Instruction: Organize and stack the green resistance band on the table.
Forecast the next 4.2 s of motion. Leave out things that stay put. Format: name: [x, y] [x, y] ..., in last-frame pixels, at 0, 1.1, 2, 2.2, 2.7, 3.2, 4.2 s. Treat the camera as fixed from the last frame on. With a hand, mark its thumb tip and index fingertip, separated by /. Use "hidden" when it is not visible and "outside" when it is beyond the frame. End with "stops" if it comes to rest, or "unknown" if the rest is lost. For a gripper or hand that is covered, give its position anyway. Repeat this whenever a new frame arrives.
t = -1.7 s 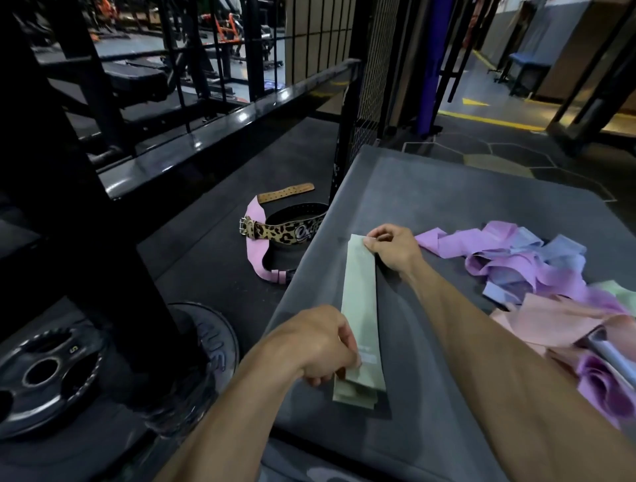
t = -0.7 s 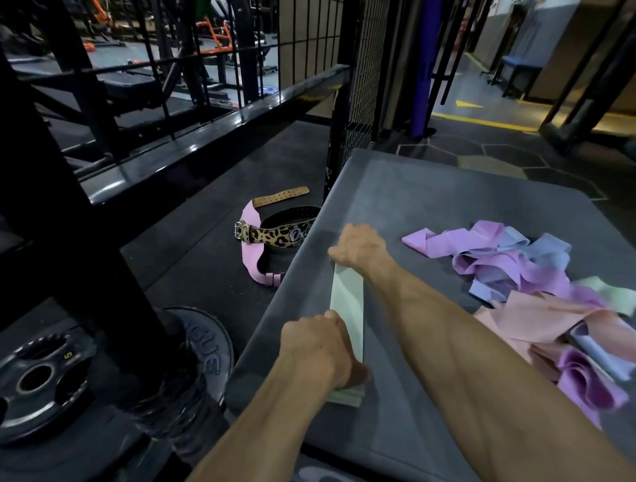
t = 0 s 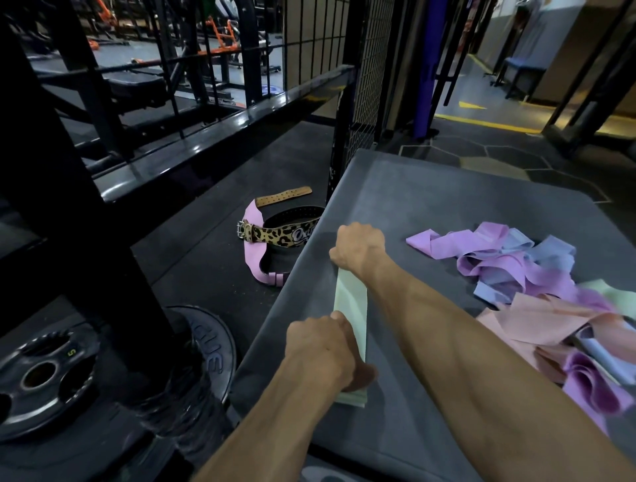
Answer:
green resistance band: [352, 309] [363, 297] stops
green resistance band: [612, 296] [612, 296] [612, 296] [612, 296] [605, 296] outside [468, 413]
left hand: [374, 362]/[334, 325] [402, 331]/[349, 318] [385, 347]/[350, 313] [387, 348]/[350, 312] [453, 345]/[428, 323] [631, 378]/[619, 372] [397, 340]/[430, 331]
right hand: [343, 244]/[347, 244] [409, 233]/[422, 234] [614, 348]/[618, 354] [602, 356]/[605, 352] outside outside outside

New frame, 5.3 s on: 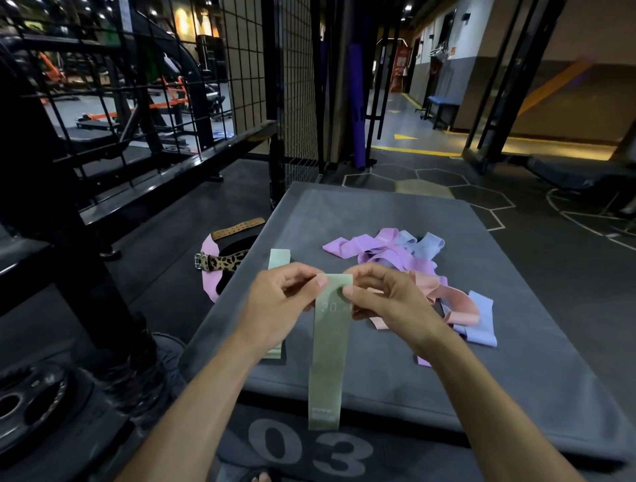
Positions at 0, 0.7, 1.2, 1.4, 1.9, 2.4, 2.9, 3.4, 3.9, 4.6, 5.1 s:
green resistance band: [329, 350] [327, 274] [290, 270] [280, 293] [277, 303] [278, 303] [278, 299] [279, 297] [281, 300] [279, 299] [272, 305]
left hand: [321, 279]/[326, 281] [302, 341]/[303, 344] [272, 314]/[267, 316] [264, 321]/[252, 313] [259, 322]/[253, 316] [259, 322]/[252, 318] [281, 311]/[253, 305] [277, 330]/[259, 304] [282, 321]/[257, 298] [286, 316]/[254, 302] [252, 313]/[253, 300]
right hand: [345, 291]/[345, 287] [347, 197]/[349, 194] [302, 202]/[303, 200] [288, 231]/[289, 230] [281, 253]/[281, 250] [280, 251]/[276, 248] [276, 252]/[282, 259] [276, 252]/[274, 258] [267, 255]/[277, 249] [268, 251]/[273, 249] [262, 263]/[273, 265]

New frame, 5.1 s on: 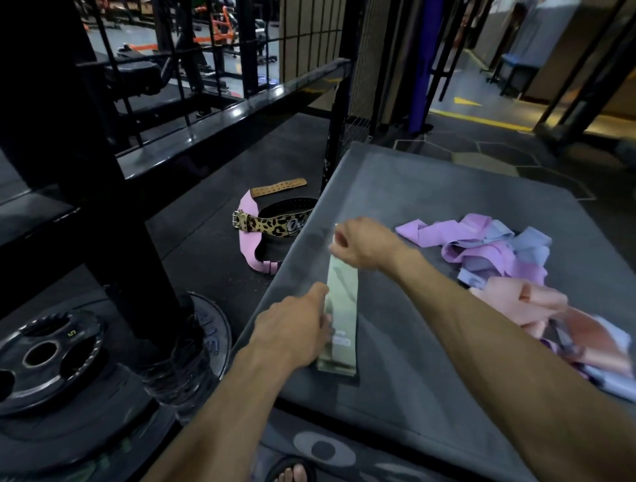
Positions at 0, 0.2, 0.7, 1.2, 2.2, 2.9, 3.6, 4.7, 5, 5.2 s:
green resistance band: [342, 300] [342, 296] [345, 298] [346, 301] [348, 300] [349, 304] [345, 297] [347, 291] [348, 287] [347, 278]
left hand: [324, 313]/[325, 295] [336, 327]/[326, 309] [350, 362]/[339, 321] [339, 357]/[337, 345] [335, 343]/[335, 344] [334, 363]/[335, 345] [336, 296]/[332, 287] [337, 294]/[338, 284] [363, 298]/[338, 282] [368, 304]/[338, 272]
right hand: [333, 244]/[347, 250] [350, 287]/[360, 290] [358, 337]/[365, 355] [352, 346]/[354, 344] [347, 357]/[352, 350] [345, 366]/[350, 354] [360, 286]/[364, 304] [334, 228]/[345, 229] stops

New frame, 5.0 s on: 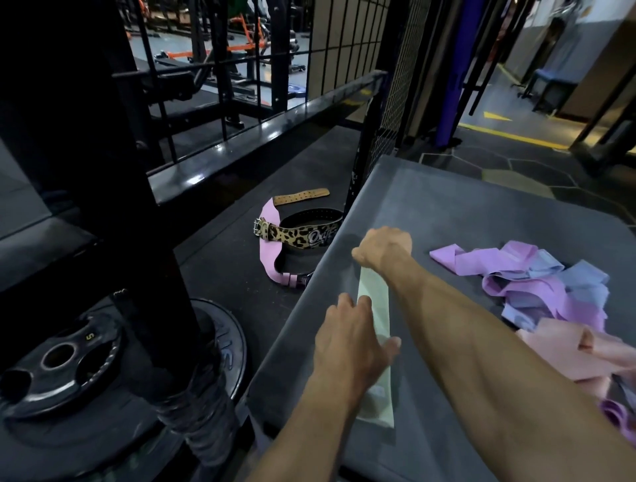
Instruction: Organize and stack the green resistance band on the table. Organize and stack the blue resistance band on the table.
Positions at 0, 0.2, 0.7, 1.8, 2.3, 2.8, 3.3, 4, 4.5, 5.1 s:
green resistance band: [380, 318] [379, 308] [379, 303] [397, 328] stops
blue resistance band: outside outside outside outside outside outside outside [590, 434] outside outside
peach resistance band: [574, 350] [574, 350] [574, 350] [573, 363] [606, 370] outside [581, 415] stops
left hand: [397, 334]/[369, 312] [402, 341]/[370, 301] [388, 336]/[369, 302] [571, 423]/[566, 392] [611, 435]/[608, 428] outside [594, 349]/outside [516, 320]/[541, 323] outside [548, 446]/[533, 428]
right hand: [367, 250]/[372, 251] [367, 251]/[373, 254] [364, 249]/[374, 248] outside outside outside outside outside/[609, 449] outside outside

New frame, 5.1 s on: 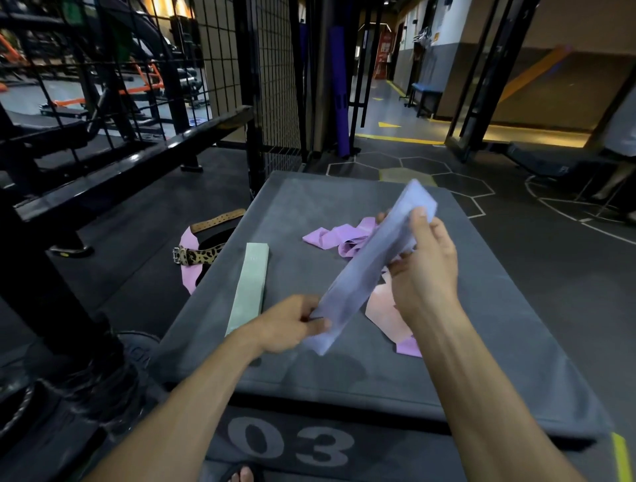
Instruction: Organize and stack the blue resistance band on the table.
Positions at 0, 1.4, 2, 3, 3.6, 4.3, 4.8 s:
blue resistance band: [368, 266] [308, 300] [272, 232] [262, 266] [286, 276] stops
blue resistance band: [361, 266] [361, 266] [361, 266] [361, 266] [354, 264] [407, 202] [354, 253]
left hand: [332, 324]/[331, 320] [337, 285]/[340, 269] [295, 317]/[287, 318] [281, 330]/[286, 321] [309, 315]/[304, 318] [314, 285]/[318, 285] [329, 249]/[327, 229]
right hand: [414, 210]/[404, 219] [347, 233]/[350, 237] [324, 179]/[323, 185] [305, 249]/[307, 253] [360, 265]/[360, 261] [439, 184]/[433, 182] [397, 166]/[388, 163]

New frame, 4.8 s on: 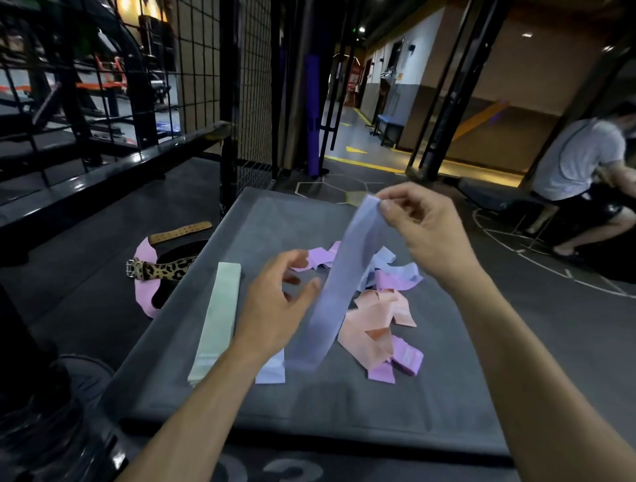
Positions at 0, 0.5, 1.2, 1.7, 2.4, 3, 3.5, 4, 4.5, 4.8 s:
blue resistance band: [340, 283] [342, 328] [347, 321] [324, 401] [339, 388] [337, 350] [327, 289] [280, 311] [274, 325] [273, 326]
left hand: [315, 278]/[314, 258] [337, 312]/[344, 308] [309, 343]/[316, 345] [330, 361]/[339, 372] [334, 314]/[329, 305] [319, 375]/[319, 368] [304, 349]/[297, 361] [272, 333]/[257, 320] [254, 343]/[256, 333] [258, 344]/[259, 332]
right hand: [384, 206]/[375, 202] [379, 279]/[369, 274] [405, 258]/[415, 243] [358, 370]/[337, 367] [342, 373]/[349, 378] [360, 284]/[364, 282] [354, 216]/[359, 211] [288, 248]/[289, 251] [279, 273]/[277, 274] [281, 272]/[278, 272]

